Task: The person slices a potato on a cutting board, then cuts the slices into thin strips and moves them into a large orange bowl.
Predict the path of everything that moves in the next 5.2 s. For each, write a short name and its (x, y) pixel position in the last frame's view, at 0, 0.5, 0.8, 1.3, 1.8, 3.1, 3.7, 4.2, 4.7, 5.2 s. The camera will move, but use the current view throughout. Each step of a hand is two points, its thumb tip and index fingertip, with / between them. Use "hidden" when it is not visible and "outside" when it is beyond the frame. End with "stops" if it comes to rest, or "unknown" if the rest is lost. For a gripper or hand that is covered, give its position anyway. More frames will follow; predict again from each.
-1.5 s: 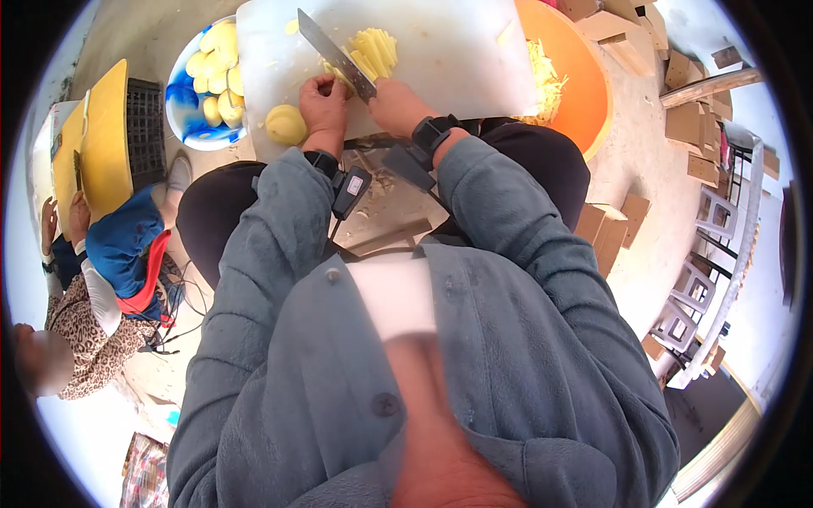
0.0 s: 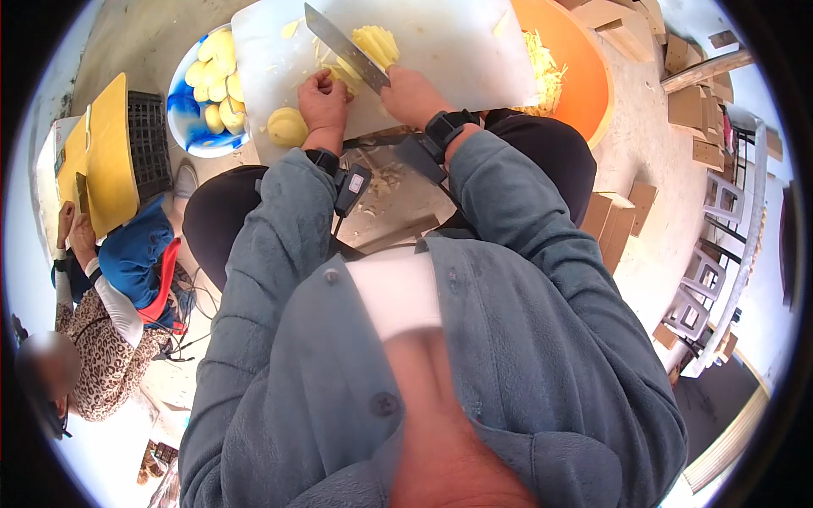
steel kitchen cleaver: (351, 52) (344, 56) (346, 51) (342, 56) (340, 56) (354, 53) (342, 60) (332, 80) (363, 56) (334, 86)
small stack of potato slices: (340, 72) (338, 72) (339, 71) (336, 72) (335, 70) (340, 75) (335, 72) (344, 74) (376, 53) hidden
left hand: (341, 81)/(331, 72) (347, 77)/(329, 71) (344, 76)/(329, 73) (345, 75)/(330, 74) (345, 74)/(330, 69) (342, 80)/(331, 72) (343, 78)/(327, 71) (293, 86)/(287, 81) (281, 113)/(263, 109) (304, 124)/(273, 107)
right hand: (384, 88)/(391, 86) (384, 92)/(391, 89) (383, 88)/(393, 85) (379, 96)/(381, 92) (376, 99)/(381, 91) (376, 88)/(380, 87) (382, 98)/(383, 93) (369, 120)/(373, 114) (396, 96)/(394, 95) (381, 116)/(377, 110)

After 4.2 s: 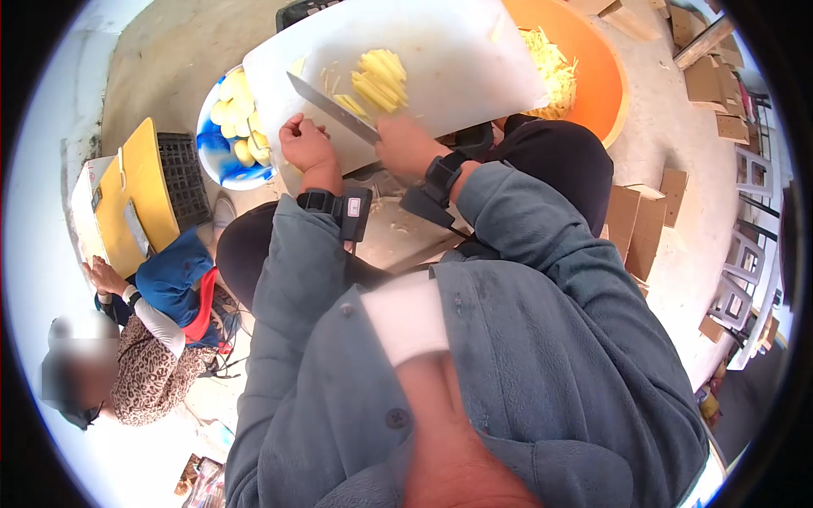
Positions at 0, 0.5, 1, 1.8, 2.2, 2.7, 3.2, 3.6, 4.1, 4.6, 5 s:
steel kitchen cleaver: (339, 112) (365, 85) (342, 116) (346, 109) (341, 112) (338, 113) (344, 109) (332, 105) (336, 105) (320, 106) (315, 104)
small stack of potato slices: (349, 104) (377, 79) hidden hidden hidden hidden hidden hidden hidden hidden hidden
round sliced peeled potato: (310, 157) (311, 157) (314, 152) (335, 130) (337, 133) (341, 132) (340, 132) (336, 132) (332, 126) stops
left hand: (306, 120)/(301, 116) (302, 145)/(285, 142) (323, 153)/(293, 140) (351, 138)/(328, 113) (355, 138)/(332, 117) (354, 138)/(331, 114) (344, 142)/(332, 123) (342, 139)/(332, 123) (353, 134)/(346, 121) (348, 132)/(343, 124) (346, 128)/(343, 125)
right hand: (379, 144)/(383, 138) (402, 118)/(402, 116) (391, 139)/(387, 133) (389, 135)/(391, 125) (390, 141)/(389, 135) (386, 148)/(384, 137) (392, 143)/(393, 140) (383, 142)/(380, 137) (382, 132)/(382, 128) (379, 137)/(365, 120) (372, 130)/(361, 119)

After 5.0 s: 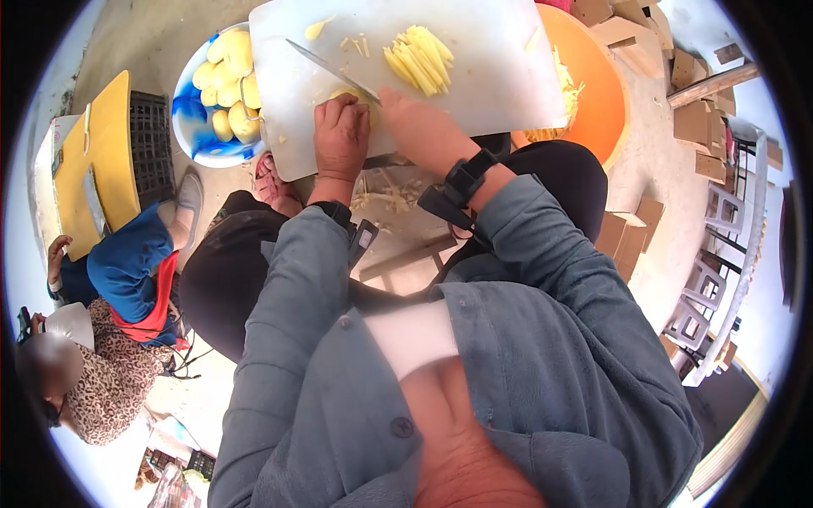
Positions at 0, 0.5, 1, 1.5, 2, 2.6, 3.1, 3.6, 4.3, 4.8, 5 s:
steel kitchen cleaver: (340, 76) (336, 61) (336, 78) (337, 80) (320, 68) (339, 78) (334, 82) (340, 63) (336, 88) (320, 77) (342, 65)

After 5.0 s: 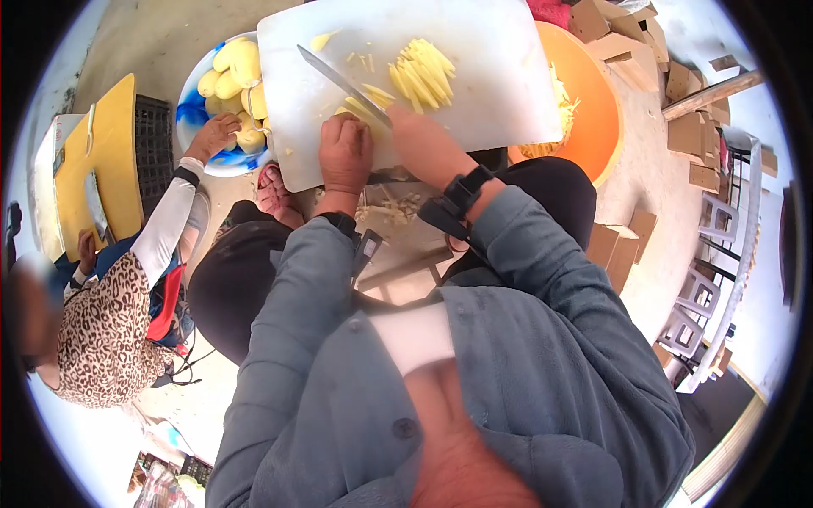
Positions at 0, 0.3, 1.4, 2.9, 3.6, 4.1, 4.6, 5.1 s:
steel kitchen cleaver: (351, 89) (338, 108) (337, 111) (342, 101) (324, 107) (334, 111) stops
right hand: (402, 132)/(396, 124) (408, 152)/(399, 140) (408, 150)/(398, 141) (405, 138)/(396, 132) (385, 140)/(379, 134) (403, 147)/(394, 141) (401, 146)/(394, 141) (388, 137)/(385, 134)

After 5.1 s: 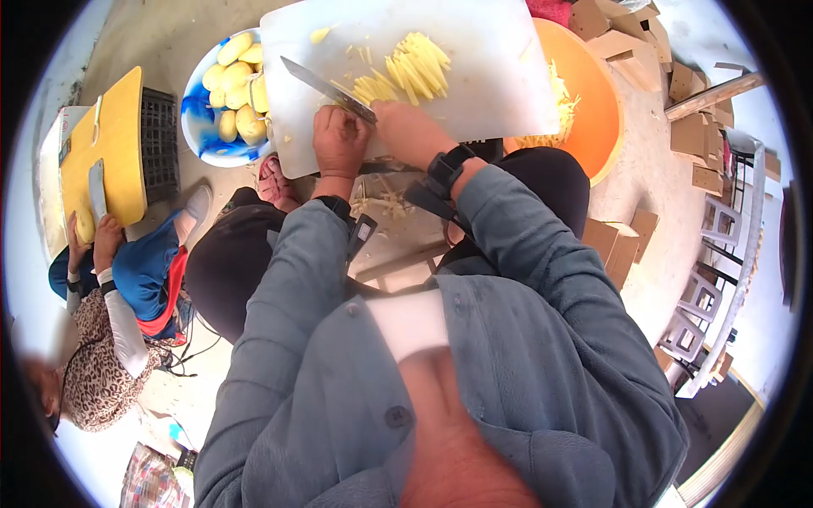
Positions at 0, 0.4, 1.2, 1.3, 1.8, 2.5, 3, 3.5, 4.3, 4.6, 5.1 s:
steel kitchen cleaver: (334, 93) (356, 87) (348, 98) (346, 99) (348, 98) (332, 114) (334, 107) (337, 103) (337, 104) (359, 94) (347, 108)
round sliced peeled potato: (348, 107) (350, 120) (350, 116) (349, 116) (350, 114) (347, 123) (348, 122) (351, 117) stops
right hand: (383, 123)/(381, 121) (392, 130)/(392, 120) (392, 140)/(393, 128) (391, 143)/(392, 130) (394, 142)/(397, 136) (394, 155)/(391, 152) (390, 149)/(387, 148) (400, 152)/(398, 148) (390, 148)/(387, 146) (396, 142)/(394, 140) (399, 158)/(397, 156)

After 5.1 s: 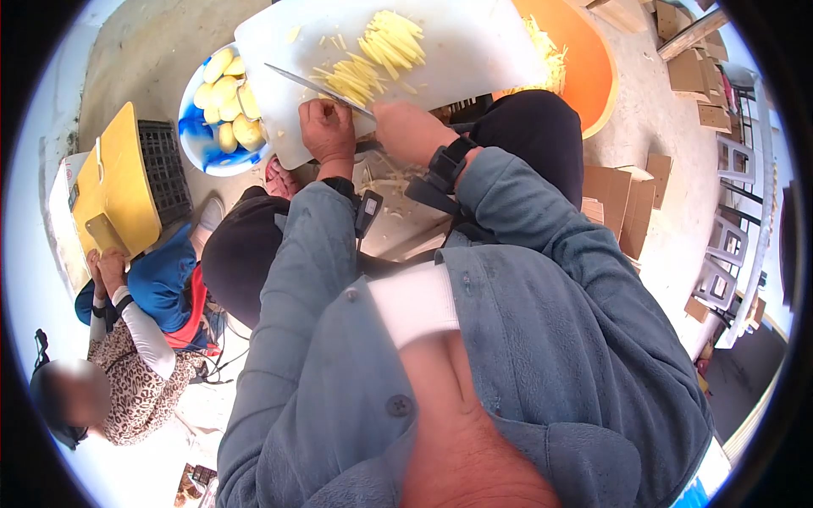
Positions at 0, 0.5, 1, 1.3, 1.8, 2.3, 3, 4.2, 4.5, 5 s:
steel kitchen cleaver: (327, 91) (321, 96) (342, 81) (331, 90) (325, 94) (314, 93) (326, 95) (338, 76) (348, 38) (379, 25)
round sliced peeled potato: (334, 100) (334, 103) (334, 100) (333, 106) (332, 106) (331, 103) (334, 111) (343, 105) (358, 101) (401, 93)
left hand: (340, 103)/(332, 106) (337, 104)/(331, 108) (336, 105)/(332, 107) (336, 105)/(329, 108) (339, 105)/(332, 111) (337, 105)/(332, 110) (338, 108)/(331, 112) (322, 94)/(323, 97) (290, 72)/(320, 64) (323, 39)/(335, 34)
right hand: (385, 128)/(384, 128) (382, 130)/(377, 128) (379, 120)/(381, 117) (384, 124)/(384, 121) (384, 129)/(381, 127) (372, 125)/(370, 122) (382, 127)/(381, 121) (380, 113)/(383, 108) (384, 92)/(383, 94) (399, 82)/(399, 90)

